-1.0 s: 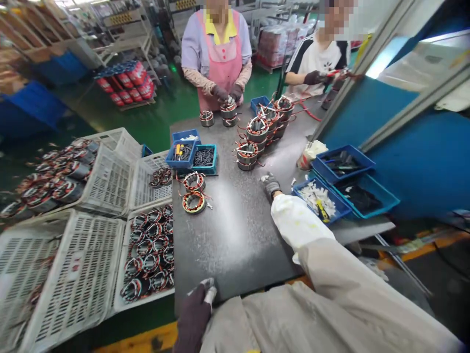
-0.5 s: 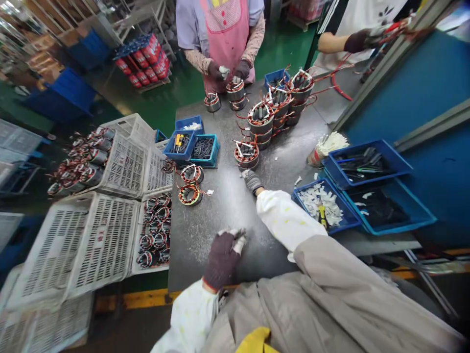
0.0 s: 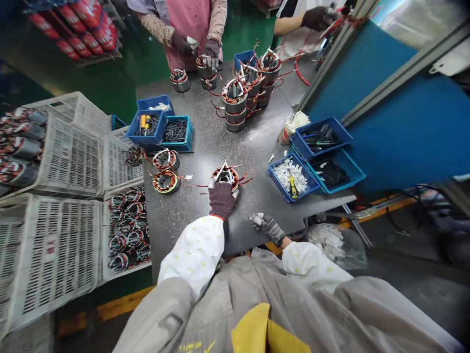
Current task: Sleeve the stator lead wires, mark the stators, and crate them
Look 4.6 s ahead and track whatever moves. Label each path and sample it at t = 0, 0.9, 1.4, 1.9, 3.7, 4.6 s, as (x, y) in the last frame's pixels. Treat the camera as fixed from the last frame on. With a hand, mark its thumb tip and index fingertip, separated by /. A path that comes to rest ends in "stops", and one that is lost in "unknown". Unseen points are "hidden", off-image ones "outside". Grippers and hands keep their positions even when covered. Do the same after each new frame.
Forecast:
copper-wound stator with lead wires: (225, 180) (237, 200) (240, 203) stops
copper-wound stator with lead wires: (232, 166) (248, 205) (252, 205) hidden hidden hidden
left hand: (236, 191)/(233, 185) (253, 204)/(241, 210) (252, 210)/(241, 212) (243, 199)/(242, 194) stops
right hand: (249, 211)/(255, 218) (331, 139)/(329, 137) (312, 131)/(315, 134) (285, 175)/(278, 180) (258, 198)/(256, 198) (260, 187)/(261, 196)

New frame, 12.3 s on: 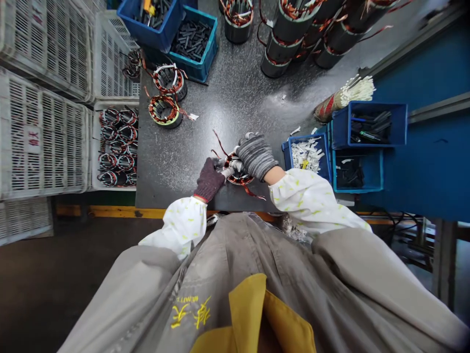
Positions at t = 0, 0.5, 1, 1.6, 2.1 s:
copper-wound stator with lead wires: (238, 170) (237, 167) (242, 168) (241, 169) (279, 165)
left hand: (229, 168)/(218, 163) (228, 167)/(220, 161) (235, 155)/(233, 157) (229, 165)/(230, 168) (261, 184)/(258, 173)
right hand: (235, 163)/(238, 158) (242, 145)/(243, 156) (243, 164)/(240, 158) (227, 169)/(222, 156) (300, 148)/(280, 153)

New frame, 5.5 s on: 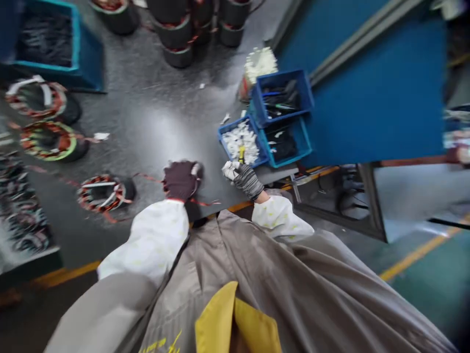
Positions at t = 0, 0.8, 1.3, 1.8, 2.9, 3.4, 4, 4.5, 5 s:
copper-wound stator with lead wires: (187, 179) (187, 181) (190, 184) (192, 186) (195, 186) (192, 188) (141, 211) hidden hidden
stack of copper-wound stators: (175, 32) (175, 32) (175, 32) (175, 32) (175, 32) (175, 32) (175, 32) (175, 32) (167, 9)
left hand: (201, 167)/(201, 166) (186, 175)/(182, 171) (189, 179)/(187, 175) (190, 181)/(187, 178) (190, 179)/(187, 176) (188, 178)/(185, 173) (121, 204)/(110, 189) (110, 127)/(122, 123) (178, 8)/(168, 7)
right hand: (227, 165)/(227, 165) (282, 142)/(280, 139) (285, 138)/(284, 137) (252, 158)/(252, 162) (197, 174)/(204, 174) (160, 165)/(164, 167) (156, 181)/(158, 184) (204, 158)/(200, 157) (201, 157)/(196, 155)

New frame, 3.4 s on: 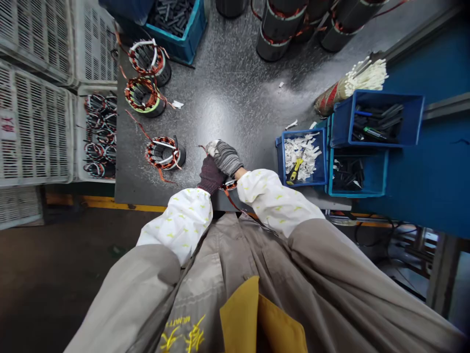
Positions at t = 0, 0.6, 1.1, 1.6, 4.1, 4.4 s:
copper-wound stator with lead wires: (226, 176) (175, 179) hidden hidden (138, 169) (138, 169)
stack of copper-wound stators: (278, 28) (278, 28) (278, 28) outside (223, 167) (229, 173)
left hand: (226, 165)/(224, 160) (164, 166)/(161, 149) (186, 93)/(195, 93) outside (215, 145)/(216, 136) (233, 154)/(236, 146)
right hand: (209, 144)/(211, 147) (199, 157)/(199, 160) (247, 152)/(243, 149) (245, 150)/(240, 147) (327, 163)/(318, 161) (272, 164)/(267, 160)

